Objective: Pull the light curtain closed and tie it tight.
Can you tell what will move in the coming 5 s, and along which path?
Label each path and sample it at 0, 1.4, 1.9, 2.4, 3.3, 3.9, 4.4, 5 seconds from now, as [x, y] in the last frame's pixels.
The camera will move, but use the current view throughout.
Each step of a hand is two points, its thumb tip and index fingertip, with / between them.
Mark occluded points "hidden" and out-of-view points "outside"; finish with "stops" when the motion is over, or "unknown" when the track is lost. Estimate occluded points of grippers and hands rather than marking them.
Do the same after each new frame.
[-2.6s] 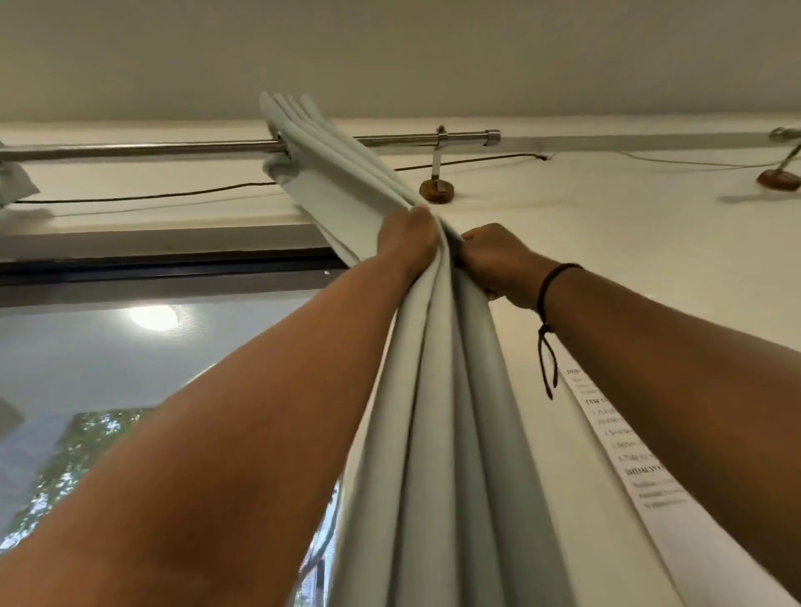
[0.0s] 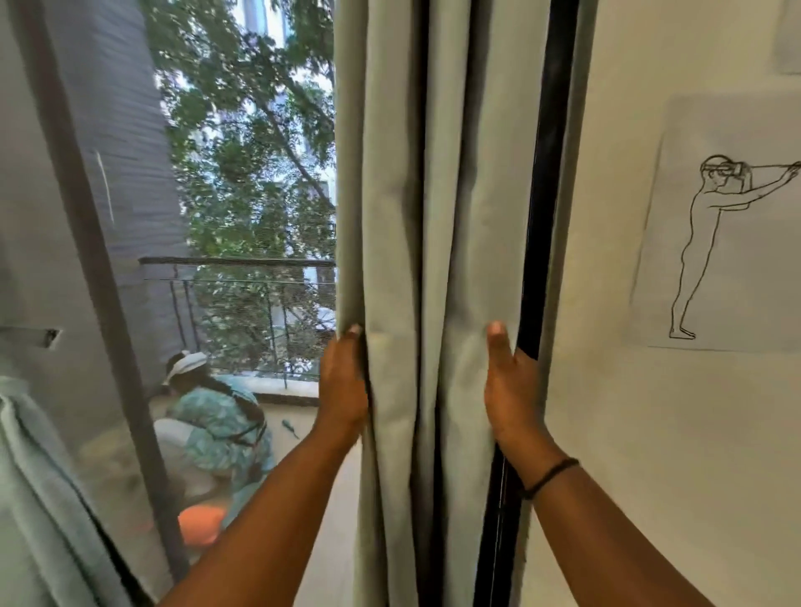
light grey-green curtain: hidden [395, 266] [396, 245] [403, 265] [403, 294] [352, 282] [352, 288] [354, 298]

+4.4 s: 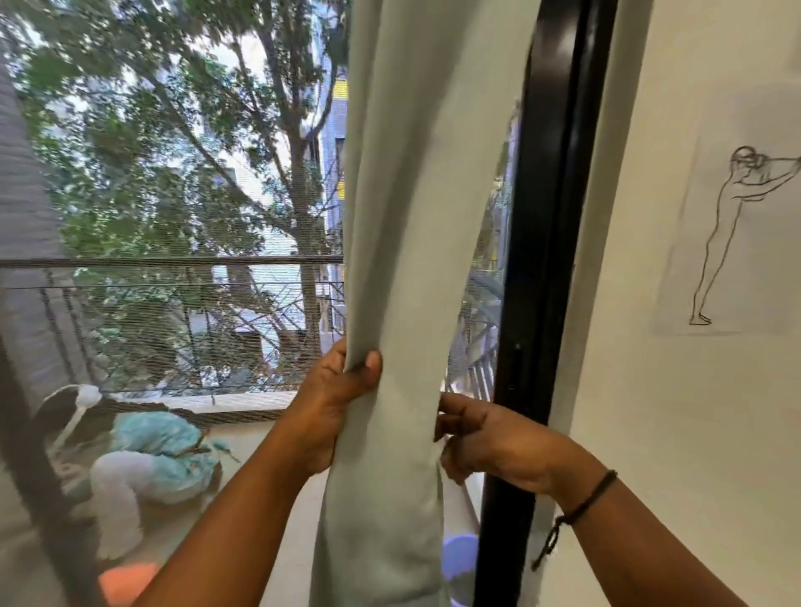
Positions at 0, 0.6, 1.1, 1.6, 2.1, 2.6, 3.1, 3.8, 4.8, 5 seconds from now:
light grey-green curtain: [407, 294] [419, 308] [475, 318] [499, 320] [494, 275] [479, 292] [486, 313] [524, 307] [611, 351] [621, 351]
fabric curtain tieback strap: hidden hidden hidden hidden [381, 432] hidden hidden hidden outside outside
left hand: [395, 373]/[397, 347] [443, 354]/[475, 351] [541, 397]/[521, 400] [552, 417]/[547, 408] [492, 399]/[441, 348] [454, 403]/[423, 332] [441, 417]/[430, 387] [519, 471]/[490, 430] [649, 466]/[604, 415] [670, 460]/[621, 423]
right hand: [442, 467]/[401, 422] [466, 508]/[478, 505] [518, 362]/[536, 345] [489, 450]/[473, 446] [489, 390]/[500, 330] [480, 375]/[467, 418] [460, 393]/[490, 392] [498, 420]/[480, 418] [650, 447]/[595, 446] [672, 516]/[639, 467]

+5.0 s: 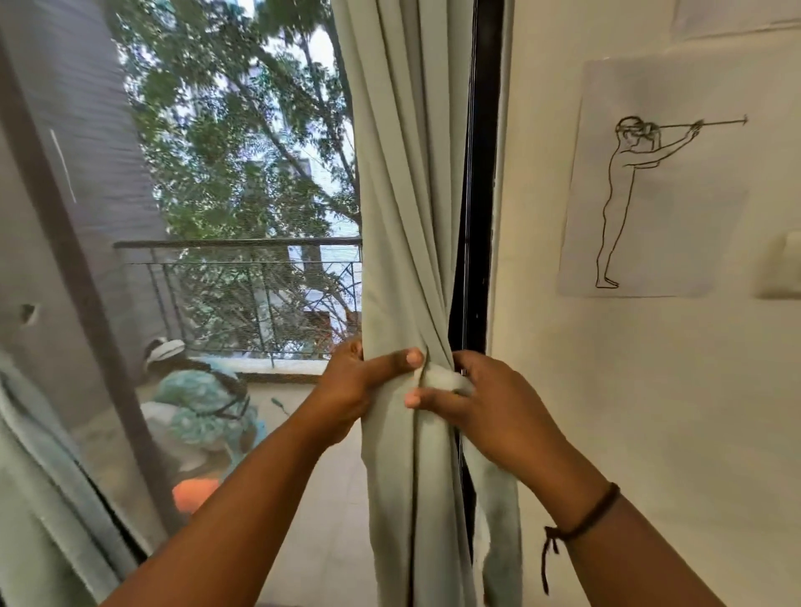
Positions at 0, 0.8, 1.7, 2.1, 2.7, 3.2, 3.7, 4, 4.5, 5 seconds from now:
light grey-green curtain: [407, 288] [439, 309] [317, 279] [312, 283] [326, 273] [384, 265] [375, 297] [398, 286] [330, 266] [310, 263]
fabric curtain tieback strap: [488, 482] [468, 430] hidden hidden [303, 371] [386, 387] [413, 393] [410, 417] [249, 360] [244, 344]
left hand: [421, 362]/[420, 344] [446, 407]/[447, 393] [294, 390]/[276, 371] [246, 351]/[219, 387] [309, 428]/[328, 419] [376, 401]/[403, 381] [384, 403]/[406, 389] [412, 438]/[443, 414] [329, 370]/[316, 314] [249, 349]/[190, 306]
right hand: [404, 393]/[424, 373] [427, 382]/[411, 365] [276, 351]/[309, 324] [308, 338]/[361, 317] [300, 373]/[365, 333] [368, 405]/[363, 367] [431, 380]/[430, 396] [426, 391]/[411, 389] [323, 353]/[318, 335] [284, 334]/[301, 324]

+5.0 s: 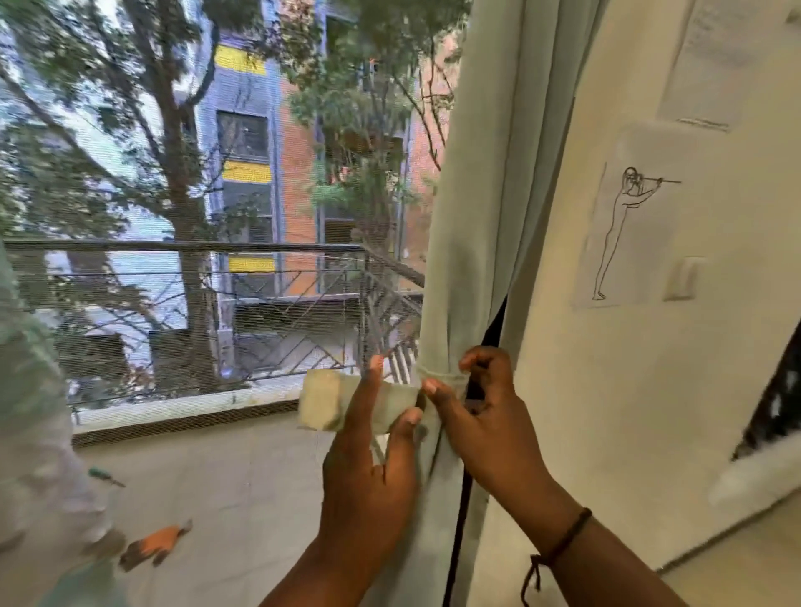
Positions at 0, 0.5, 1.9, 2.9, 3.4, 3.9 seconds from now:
light grey-green curtain: [463, 288] [442, 269] [629, 296] [609, 293] [596, 291] [569, 325]
fabric curtain tieback strap: [388, 403] [413, 381] [668, 404] [676, 413] [583, 438] [532, 479]
left hand: [422, 409]/[388, 362] [469, 480]/[462, 352] [670, 406]/[637, 408] unknown
right hand: [427, 380]/[456, 363] [423, 412]/[416, 381] [640, 402]/[645, 403] [736, 418]/[655, 404] [584, 455]/[568, 449] [508, 495]/[507, 494]

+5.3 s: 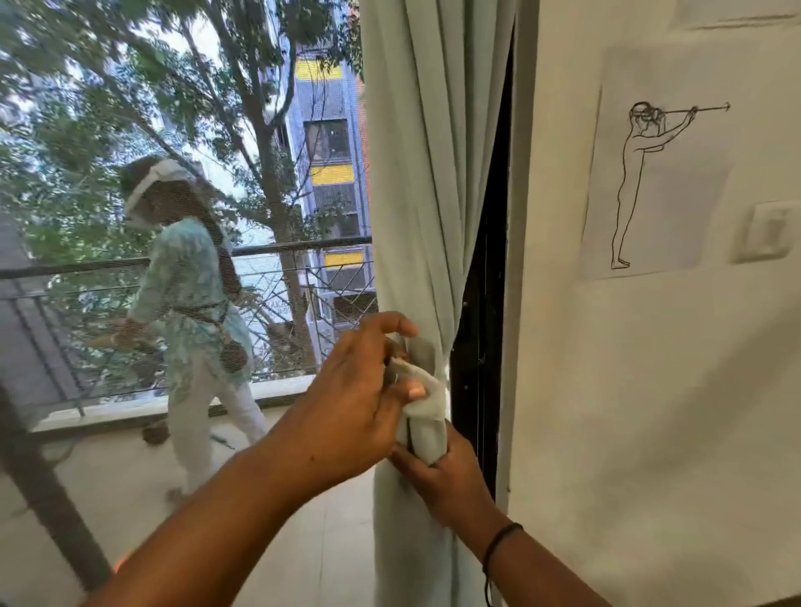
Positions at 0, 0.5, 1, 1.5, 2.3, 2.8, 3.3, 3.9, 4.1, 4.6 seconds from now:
light grey-green curtain: [419, 275] [405, 277] [434, 254] [404, 301] [417, 281] [433, 295] [435, 323] [432, 396] [434, 409] [438, 406]
fabric curtain tieback strap: [423, 394] [401, 423] [374, 397] [164, 416] [425, 359] stops
left hand: [419, 382]/[444, 340] [400, 386]/[404, 373] [415, 293]/[380, 369] [175, 315]/[92, 348] [403, 412]/[405, 403] [399, 392]/[413, 405] [431, 425]/[420, 435] [433, 433]/[375, 403] [412, 413]/[367, 401] [404, 458]/[418, 442]
right hand: [384, 448]/[397, 412] [355, 439]/[371, 416] [363, 438]/[389, 419] [352, 413]/[386, 394] [376, 463]/[372, 430] [446, 410]/[446, 420] [480, 418]/[477, 427] [489, 415]/[485, 406] [504, 390]/[498, 388] [460, 467]/[449, 450]

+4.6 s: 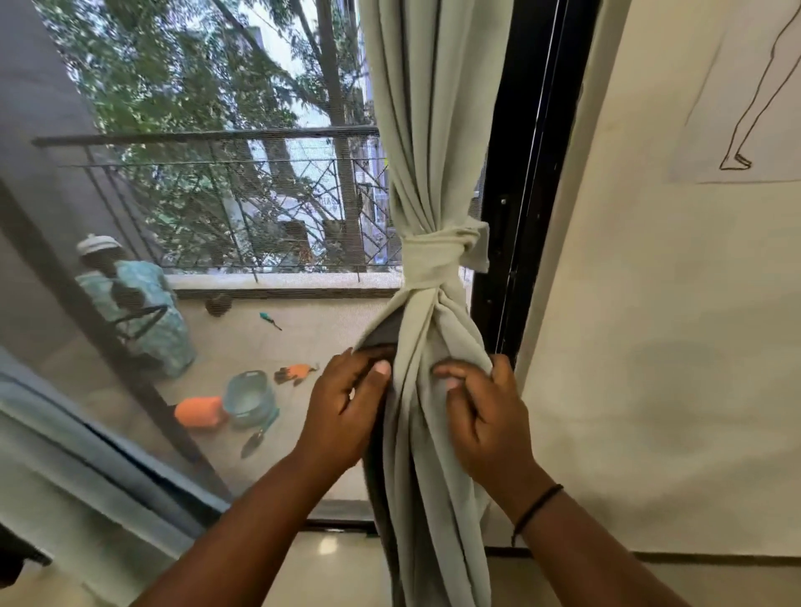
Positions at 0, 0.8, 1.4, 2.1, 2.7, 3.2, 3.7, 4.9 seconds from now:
light grey-green curtain: [428, 313] [394, 314] [364, 316] [270, 309] [323, 329] [448, 204] outside outside
left hand: [384, 363]/[404, 349] [345, 318]/[375, 323] [313, 330]/[341, 370] [192, 326]/[243, 327] [271, 360]/[280, 351] [376, 335]/[381, 337] [410, 117]/[400, 108] outside
right hand: [448, 384]/[439, 364] [386, 428]/[389, 404] [407, 391]/[401, 396] [350, 354]/[355, 333] [377, 364]/[404, 380] [492, 333]/[489, 370] [558, 119]/[537, 137] outside

